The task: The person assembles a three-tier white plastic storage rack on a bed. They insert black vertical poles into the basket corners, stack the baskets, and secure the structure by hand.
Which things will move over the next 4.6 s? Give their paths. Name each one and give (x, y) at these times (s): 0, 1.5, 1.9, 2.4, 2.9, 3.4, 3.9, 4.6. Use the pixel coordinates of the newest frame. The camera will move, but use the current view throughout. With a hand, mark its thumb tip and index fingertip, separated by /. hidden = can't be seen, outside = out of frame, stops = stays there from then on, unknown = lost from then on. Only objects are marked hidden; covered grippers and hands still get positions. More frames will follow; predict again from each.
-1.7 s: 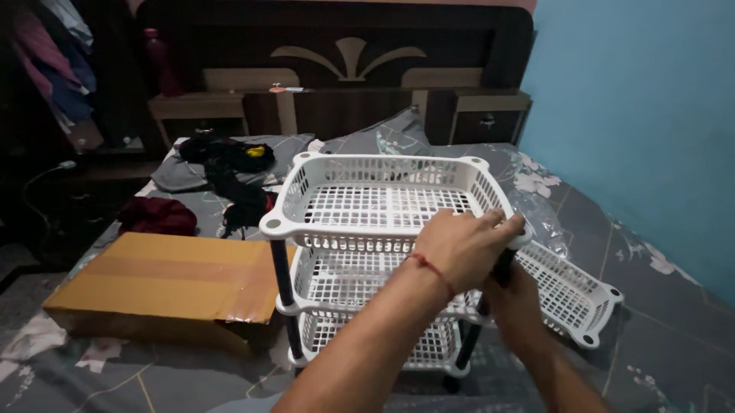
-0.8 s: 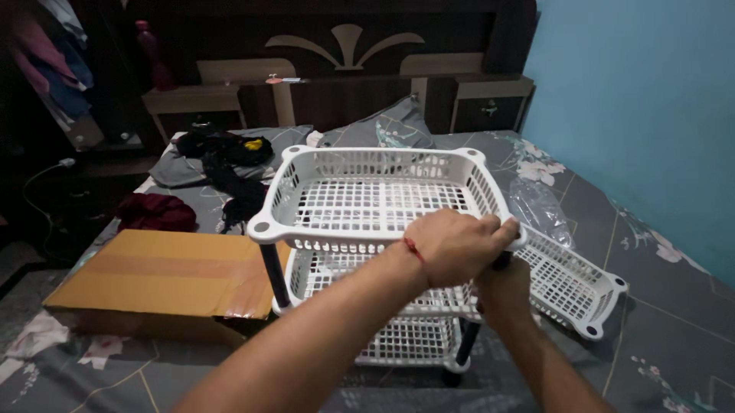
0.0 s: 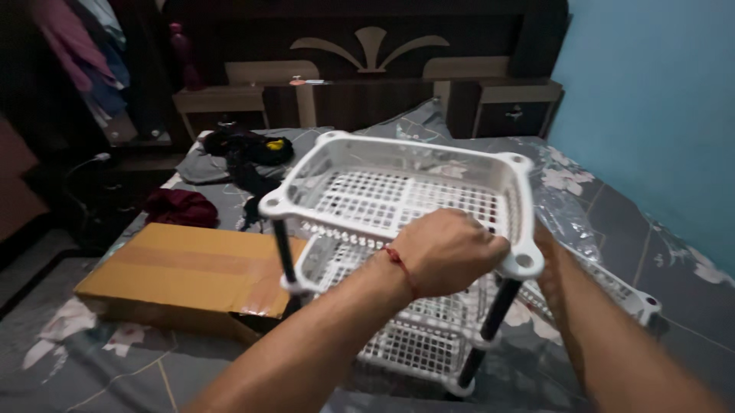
white tiered plastic rack: (396, 252) (388, 260) (385, 261) (385, 260) (383, 260) (386, 263) (380, 264) (375, 267)
left hand: (492, 255)/(478, 253) (474, 255)/(470, 239) (473, 248)/(475, 229) (474, 249)/(475, 223) (469, 251)/(474, 229) (466, 272)/(463, 261) (457, 271)/(464, 239) (485, 231)/(440, 253)
right hand: (504, 198)/(491, 199) (455, 267)/(457, 258) (451, 269)/(459, 243) (450, 267)/(455, 244) (451, 271)/(456, 258) (444, 270)/(450, 267) (436, 279)/(445, 269) (417, 279)/(423, 288)

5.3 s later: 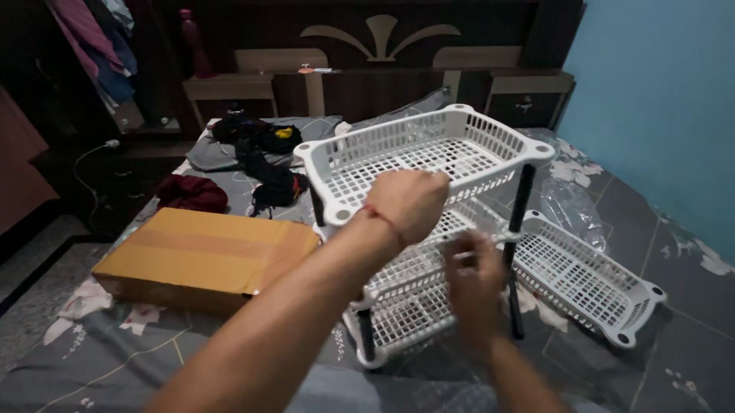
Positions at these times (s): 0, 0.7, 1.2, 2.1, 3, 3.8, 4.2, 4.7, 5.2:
left hand: (436, 193)/(427, 203) (547, 206)/(561, 179) (541, 199)/(562, 181) (538, 212)/(549, 187) (539, 213)/(541, 193) (537, 214)/(545, 193) (536, 222)/(544, 199) (543, 228)/(562, 215) (544, 226)/(563, 210)
right hand: (448, 252)/(454, 247) (511, 223)/(532, 204) (522, 227)/(533, 215) (526, 225)/(530, 223) (519, 221)/(527, 217) (519, 228)/(527, 224) (523, 227)/(526, 222) (515, 236)/(516, 237) (530, 225)/(516, 230)

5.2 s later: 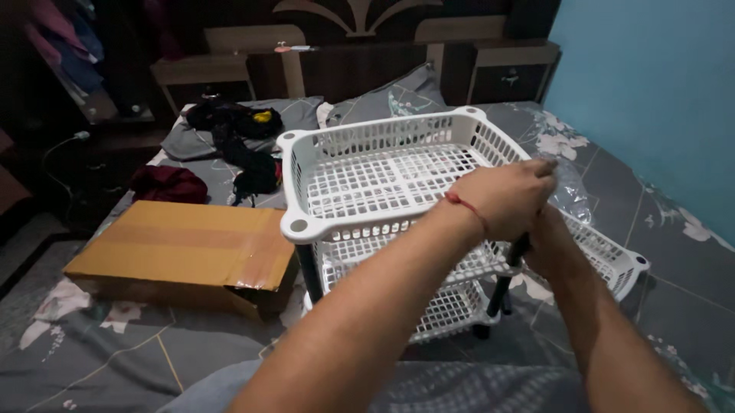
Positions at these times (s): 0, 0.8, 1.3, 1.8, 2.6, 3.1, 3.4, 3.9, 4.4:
white tiered plastic rack: (404, 224) (394, 213) (389, 212) (384, 207) (388, 211) (388, 215) (392, 221) (393, 238) (394, 219)
single white plastic basket: (597, 255) (597, 255) (597, 255) (568, 251) (573, 217) (589, 63) (366, 52) (319, 142) (566, 70)
left hand: (530, 205)/(551, 186) (495, 198)/(485, 199) (490, 189)/(465, 197) (470, 191)/(461, 192) (432, 198)/(429, 199) (432, 199)/(430, 202) (451, 198)/(450, 194) (460, 204)/(454, 203) (507, 199)/(516, 162)
right hand: (516, 202)/(501, 209) (486, 208)/(489, 223) (547, 228)/(592, 225) (568, 285)/(574, 281) (586, 245)/(590, 238) (628, 151)/(639, 164) (524, 101)/(537, 107) (466, 147)/(464, 144) (616, 139)/(625, 148)

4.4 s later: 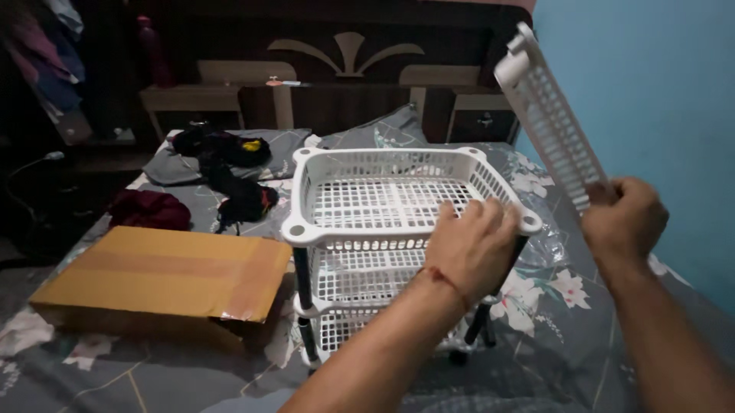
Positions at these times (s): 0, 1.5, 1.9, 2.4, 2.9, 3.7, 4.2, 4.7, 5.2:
white tiered plastic rack: (400, 252) (393, 250) (399, 246) (397, 245) (400, 241) (397, 233) (396, 235) (390, 244) (388, 247)
single white plastic basket: (557, 126) (553, 304) (553, 304) (552, 295) (561, 263) stops
black plastic pole: (488, 330) (488, 330) (488, 330) (488, 330) (488, 330) hidden hidden (527, 209) (535, 191)
black plastic pole: hidden hidden hidden hidden hidden hidden hidden (528, 265) (563, 251)
left hand: (506, 236)/(514, 203) (513, 248)/(524, 235) (522, 246)/(531, 216) (511, 237)/(528, 209) (498, 236)/(520, 205) (491, 238)/(513, 210) (502, 250)/(517, 211) (502, 237)/(518, 201) (492, 218)/(499, 192)
right hand: (596, 185)/(603, 193) (481, 248)/(485, 236) (518, 294)/(528, 257) (524, 315)/(526, 319) (549, 289)/(545, 291) (464, 285)/(465, 278) (467, 267)/(472, 250) (535, 236)/(527, 226) (544, 225)/(539, 203)

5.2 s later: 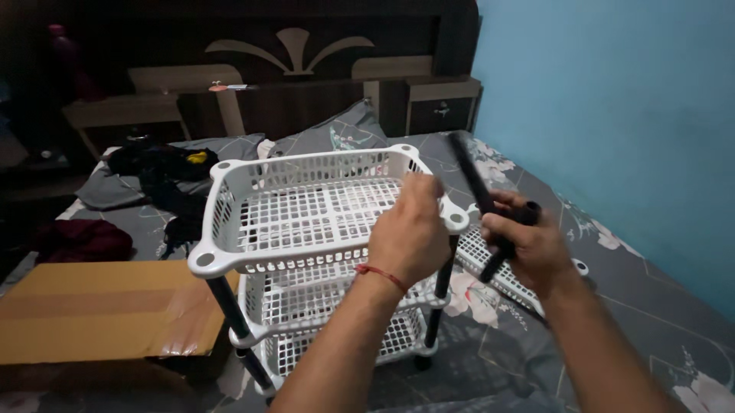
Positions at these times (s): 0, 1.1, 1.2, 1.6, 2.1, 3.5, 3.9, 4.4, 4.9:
black plastic pole: (474, 184) (477, 168) (473, 170) (474, 171) (473, 172) (467, 174) stops
black plastic pole: (509, 243) (493, 156) (488, 157) (481, 158) (490, 190) (484, 204) (526, 201) (511, 123) (425, 106)
left hand: (434, 218)/(438, 188) (455, 234)/(436, 225) (456, 234)/(434, 227) (453, 233)/(436, 228) (452, 239)/(434, 234) (446, 234)/(435, 235) (451, 237)/(435, 238) (458, 238)/(440, 240) (460, 244)/(444, 248)
right hand: (488, 218)/(483, 195) (454, 152)/(477, 158) (449, 155)/(474, 158) (448, 158)/(478, 156) (453, 162)/(450, 166) (449, 170)/(451, 172) (526, 143)/(504, 149) (503, 117)/(509, 105) (412, 93)/(427, 83)

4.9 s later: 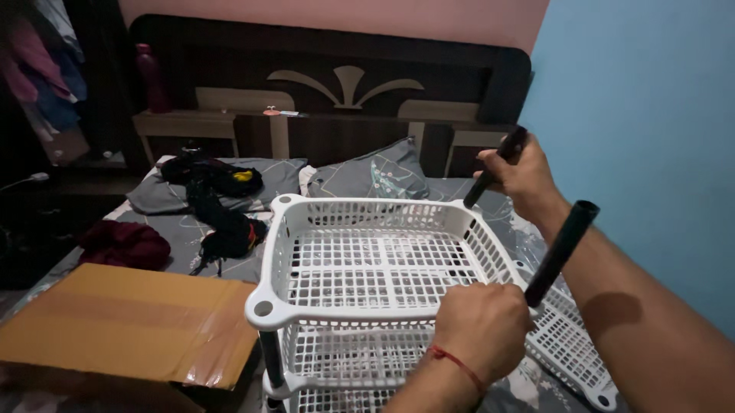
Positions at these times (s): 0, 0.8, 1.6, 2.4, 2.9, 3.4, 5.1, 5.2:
white tiered plastic rack: (385, 315) (376, 312) (378, 299) (378, 296) (376, 300) (375, 302) (360, 259) (363, 262)
black plastic pole: (495, 168) (473, 167) (477, 172) (473, 172) (480, 175) (477, 178) (464, 175) (464, 175)
left hand: (529, 324)/(508, 325) (524, 319)/(503, 316) (518, 329)/(496, 319) (512, 328)/(493, 310) (520, 338)/(497, 311) (507, 334)/(494, 322) (462, 314)/(454, 301) (468, 314)/(458, 300)
right hand: (484, 153)/(500, 145) (462, 172)/(463, 164) (477, 166)/(463, 160) (459, 149)/(459, 174) (468, 148)/(478, 181) (462, 150)/(473, 174) (458, 310)/(463, 302) (449, 304)/(454, 296)

